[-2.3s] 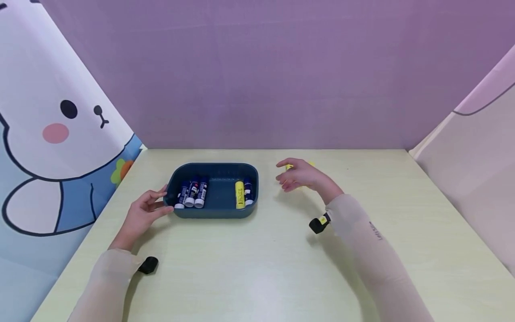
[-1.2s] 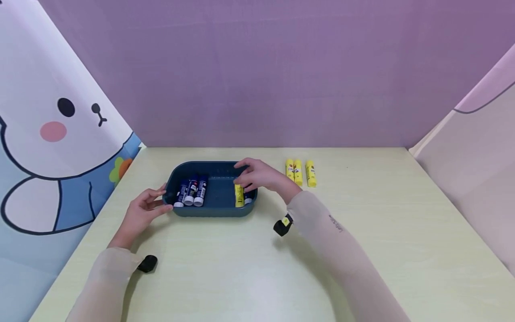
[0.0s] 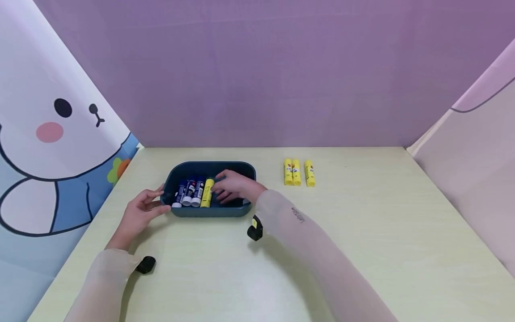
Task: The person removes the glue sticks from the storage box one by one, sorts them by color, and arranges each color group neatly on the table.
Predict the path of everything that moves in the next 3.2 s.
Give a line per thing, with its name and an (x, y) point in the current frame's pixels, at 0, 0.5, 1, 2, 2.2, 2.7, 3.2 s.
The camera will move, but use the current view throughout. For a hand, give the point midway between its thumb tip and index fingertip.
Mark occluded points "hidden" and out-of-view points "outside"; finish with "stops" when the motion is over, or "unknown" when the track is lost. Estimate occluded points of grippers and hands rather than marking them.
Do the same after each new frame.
yellow glue stick: (207, 193) (207, 193) (207, 193) (204, 193) (204, 193) (206, 189) (214, 180)
right hand: (211, 183) (208, 187) (204, 191) (201, 190) (201, 190) (202, 181) (211, 171)

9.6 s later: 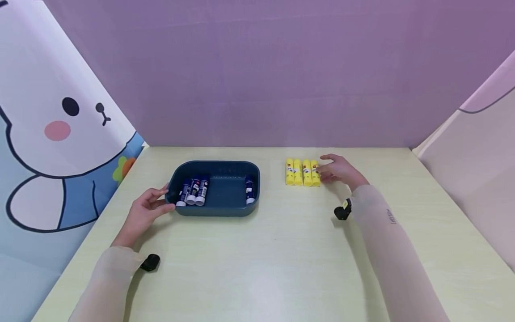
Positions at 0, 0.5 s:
right hand: (318, 163) (311, 154)

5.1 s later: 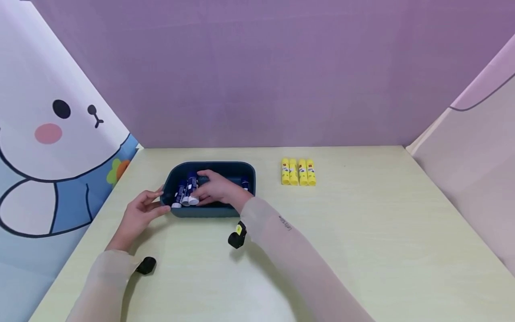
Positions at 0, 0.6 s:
blue glue stick with white base: (193, 189) (205, 184)
right hand: (192, 184) (206, 178)

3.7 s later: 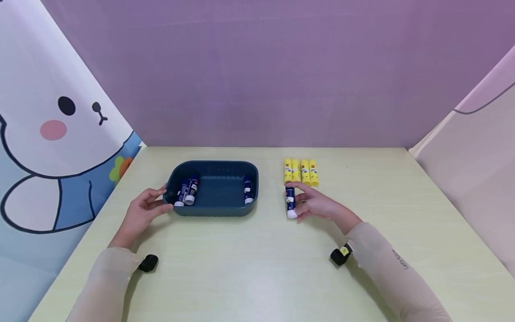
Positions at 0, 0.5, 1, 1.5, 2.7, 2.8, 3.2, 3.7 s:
right hand: (289, 198) (285, 203) (289, 201) (292, 200) (282, 185) (279, 184) (264, 179) (243, 174)

